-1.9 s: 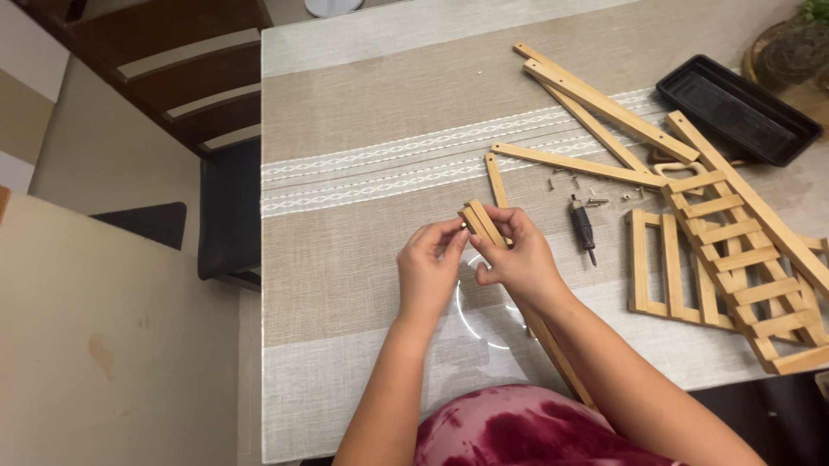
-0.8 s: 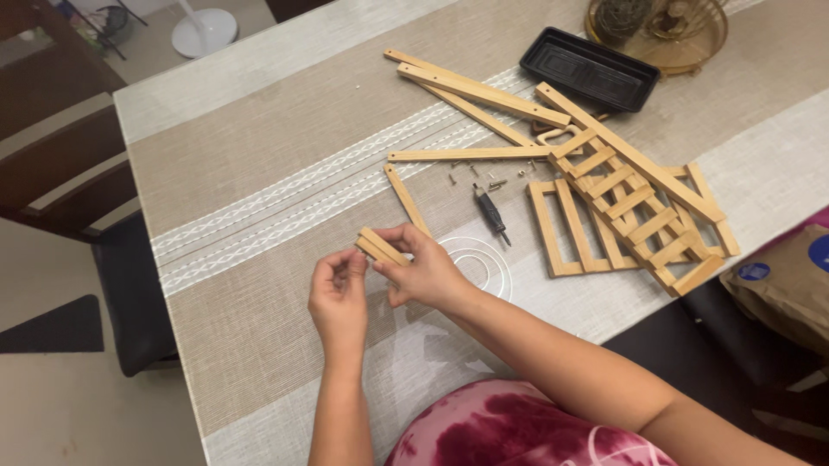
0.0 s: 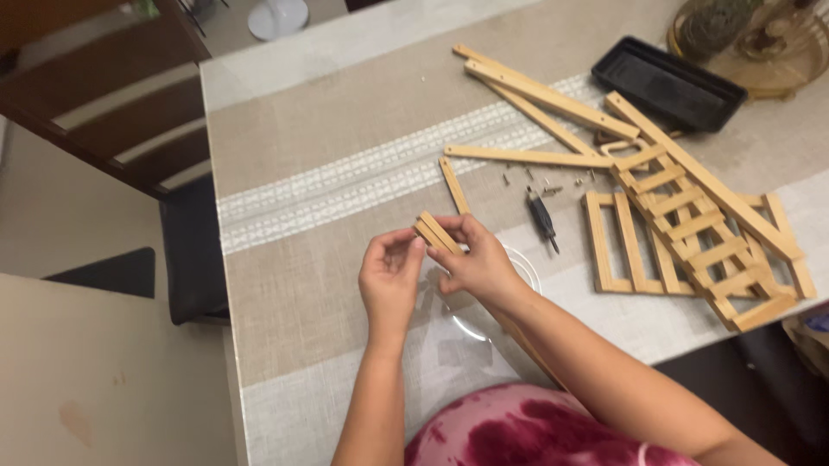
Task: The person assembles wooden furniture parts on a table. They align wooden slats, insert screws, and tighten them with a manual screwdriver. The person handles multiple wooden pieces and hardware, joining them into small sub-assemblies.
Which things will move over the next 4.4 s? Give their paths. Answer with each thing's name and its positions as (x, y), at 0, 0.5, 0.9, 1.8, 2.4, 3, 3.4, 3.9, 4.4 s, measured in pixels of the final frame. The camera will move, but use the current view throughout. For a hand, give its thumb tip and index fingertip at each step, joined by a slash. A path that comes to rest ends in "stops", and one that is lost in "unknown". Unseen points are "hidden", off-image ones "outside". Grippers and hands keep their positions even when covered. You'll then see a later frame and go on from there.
left hand: (414, 242)/(409, 237) (418, 240)/(413, 239) (414, 241)/(415, 242) (411, 241)/(412, 253) (417, 244)/(409, 250) (403, 244)/(426, 254) (407, 243)/(416, 253) (401, 243)/(420, 251) (405, 241)/(425, 255)

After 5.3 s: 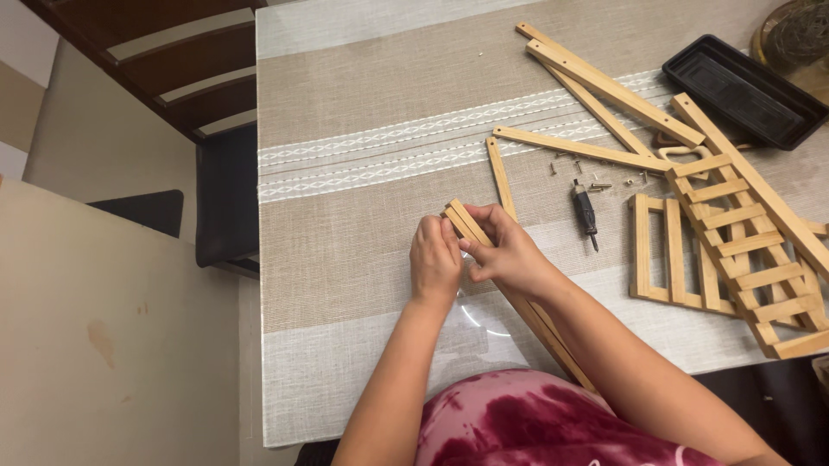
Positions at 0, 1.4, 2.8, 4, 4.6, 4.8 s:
pair of long wooden slats with screw: (510, 293) (514, 293) (508, 283) (514, 260) (505, 254) (502, 255)
left hand: (449, 222)/(445, 228) (451, 222)/(451, 234) (444, 223)/(463, 229) (519, 267)/(513, 257) (504, 259)/(510, 252) (504, 257)/(503, 246)
right hand: (465, 239)/(464, 216) (465, 239)/(466, 217) (462, 245)/(469, 216) (475, 176)/(479, 151) (483, 164)/(478, 146) (486, 186)/(485, 159)

